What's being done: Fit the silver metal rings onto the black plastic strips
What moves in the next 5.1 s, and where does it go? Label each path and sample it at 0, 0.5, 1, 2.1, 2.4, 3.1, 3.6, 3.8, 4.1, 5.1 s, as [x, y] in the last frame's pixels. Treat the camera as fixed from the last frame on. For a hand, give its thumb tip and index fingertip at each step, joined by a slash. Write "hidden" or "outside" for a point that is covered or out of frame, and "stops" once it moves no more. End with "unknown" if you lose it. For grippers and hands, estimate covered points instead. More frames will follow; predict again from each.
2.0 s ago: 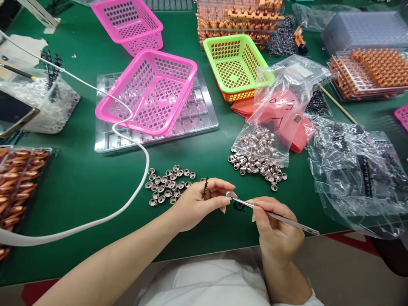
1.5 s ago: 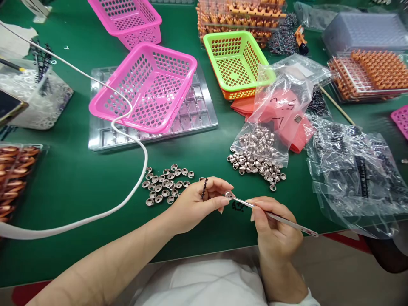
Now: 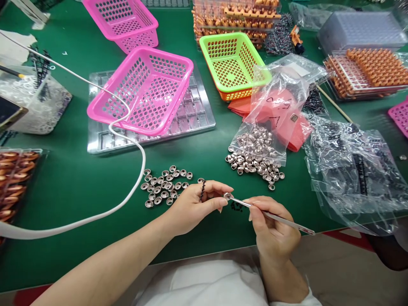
metal tweezers: [273, 216] [273, 216] [272, 216] [271, 217] [272, 218] [270, 220] [267, 226] [265, 230] stops
right hand: [252, 208]/[253, 206] [251, 208]/[252, 207] [251, 208]/[253, 207] [249, 208]/[250, 207] [249, 209]/[252, 207] [246, 211]/[248, 207] [243, 213]/[246, 210] [242, 215]/[244, 213] [239, 217]/[241, 214] [244, 216]/[246, 214]

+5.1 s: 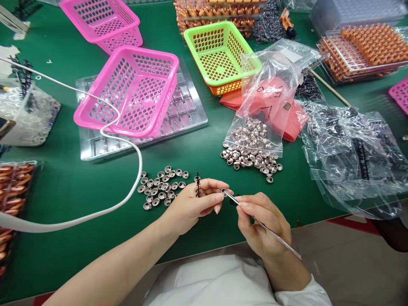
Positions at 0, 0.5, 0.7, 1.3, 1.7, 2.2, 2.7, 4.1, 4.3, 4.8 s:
metal tweezers: [263, 224] [262, 226] [261, 227] [263, 227] [263, 226] [261, 226] [265, 225] [265, 225] [262, 229] [253, 235]
right hand: [241, 210]/[241, 209] [239, 211]/[240, 210] [240, 211]/[240, 210] [240, 212]/[241, 210] [240, 211]/[241, 209] [240, 213]/[238, 211] [242, 210]/[242, 210] [242, 210]/[242, 209] [241, 213]/[240, 211] [239, 219]/[231, 216]

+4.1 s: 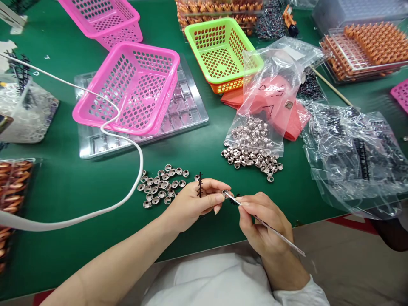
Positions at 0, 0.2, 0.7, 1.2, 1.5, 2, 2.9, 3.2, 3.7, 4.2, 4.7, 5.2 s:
metal tweezers: [265, 224] [262, 228] [253, 234] [256, 235] [260, 233] [262, 231] [266, 221] [266, 216] [265, 213] [275, 213] [273, 214] [270, 218]
right hand: [242, 209]/[242, 208] [241, 212]/[241, 210] [239, 218]/[232, 215] [240, 220]/[234, 216] [242, 217]/[238, 214] [242, 216]/[241, 211] [243, 208]/[242, 206] [243, 206]/[243, 203] [244, 204]/[242, 202] [251, 205]/[253, 202] [248, 206]/[250, 202] [245, 208]/[246, 205]

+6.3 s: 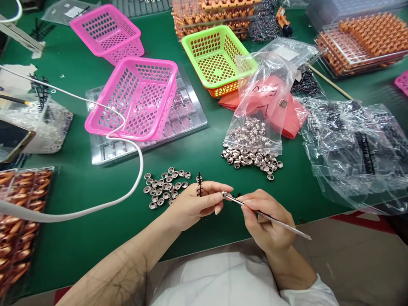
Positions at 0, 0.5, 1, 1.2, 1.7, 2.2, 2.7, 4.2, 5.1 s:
metal tweezers: [268, 217] [269, 218] [268, 218] [267, 218] [264, 218] [270, 217] [267, 217] [282, 210] [281, 209]
left hand: [227, 195]/[232, 192] [229, 194]/[229, 190] [229, 196]/[229, 191] [228, 195]/[229, 189] [228, 194]/[229, 189] [227, 192]/[229, 187] [229, 194]/[230, 188] [230, 195]/[231, 190] [225, 189]/[224, 186]
right hand: [245, 208]/[245, 206] [245, 208]/[244, 206] [245, 209]/[244, 206] [244, 208]/[243, 206] [243, 209]/[240, 206] [247, 208]/[247, 205] [244, 208]/[243, 205] [261, 202]/[262, 201] [259, 199]/[261, 200]

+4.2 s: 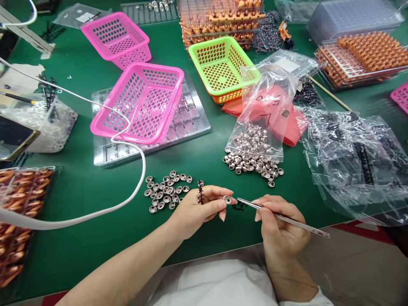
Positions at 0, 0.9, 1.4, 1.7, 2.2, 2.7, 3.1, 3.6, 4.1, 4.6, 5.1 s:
metal tweezers: [283, 218] [283, 217] [278, 214] [278, 214] [297, 217] [297, 218] [296, 219] [293, 217] [291, 216] [294, 221] [279, 222]
black plastic strip: [201, 193] [199, 192] [171, 177] [174, 179] [232, 174] [233, 179] [227, 179] [227, 184] [227, 181] [240, 203] [225, 197]
left hand: [232, 201]/[232, 196] [227, 195]/[226, 191] [175, 178]/[179, 174] [184, 178]/[185, 172] [237, 179]/[236, 172] [237, 183]/[238, 174] [230, 184]/[236, 179] [235, 191]/[240, 182] [235, 186]/[237, 179] [242, 201]/[236, 195] [237, 204]/[228, 198]
right hand: [262, 209]/[264, 208] [260, 206]/[262, 207] [259, 205]/[259, 206] [259, 205]/[258, 207] [277, 205]/[279, 206] [275, 207]/[277, 209] [274, 207]/[276, 208] [271, 206]/[273, 206] [270, 205]/[272, 206] [273, 209]/[277, 210] [257, 212]/[263, 211]

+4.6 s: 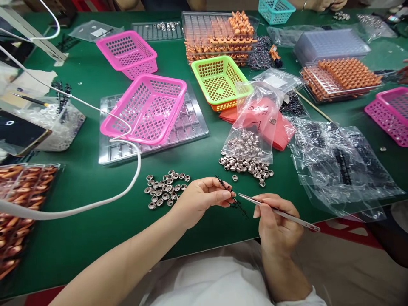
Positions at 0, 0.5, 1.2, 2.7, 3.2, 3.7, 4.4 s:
metal tweezers: [279, 212] [266, 214] [266, 214] [259, 224] [262, 217] [262, 224] [289, 215]
black plastic strip: [232, 197] [219, 193] [220, 195] [218, 192] [217, 197] [221, 196] [205, 174]
left hand: [234, 195]/[229, 191] [230, 198]/[222, 194] [230, 199]/[222, 196] [231, 197]/[221, 195] [226, 198]/[222, 197] [229, 199]/[221, 197] [207, 183]/[211, 183]
right hand: [261, 204]/[264, 203] [248, 207]/[252, 205] [248, 206]/[250, 205] [241, 213]/[242, 210] [243, 209]/[246, 207] [242, 215]/[243, 212] [268, 205]/[271, 203]

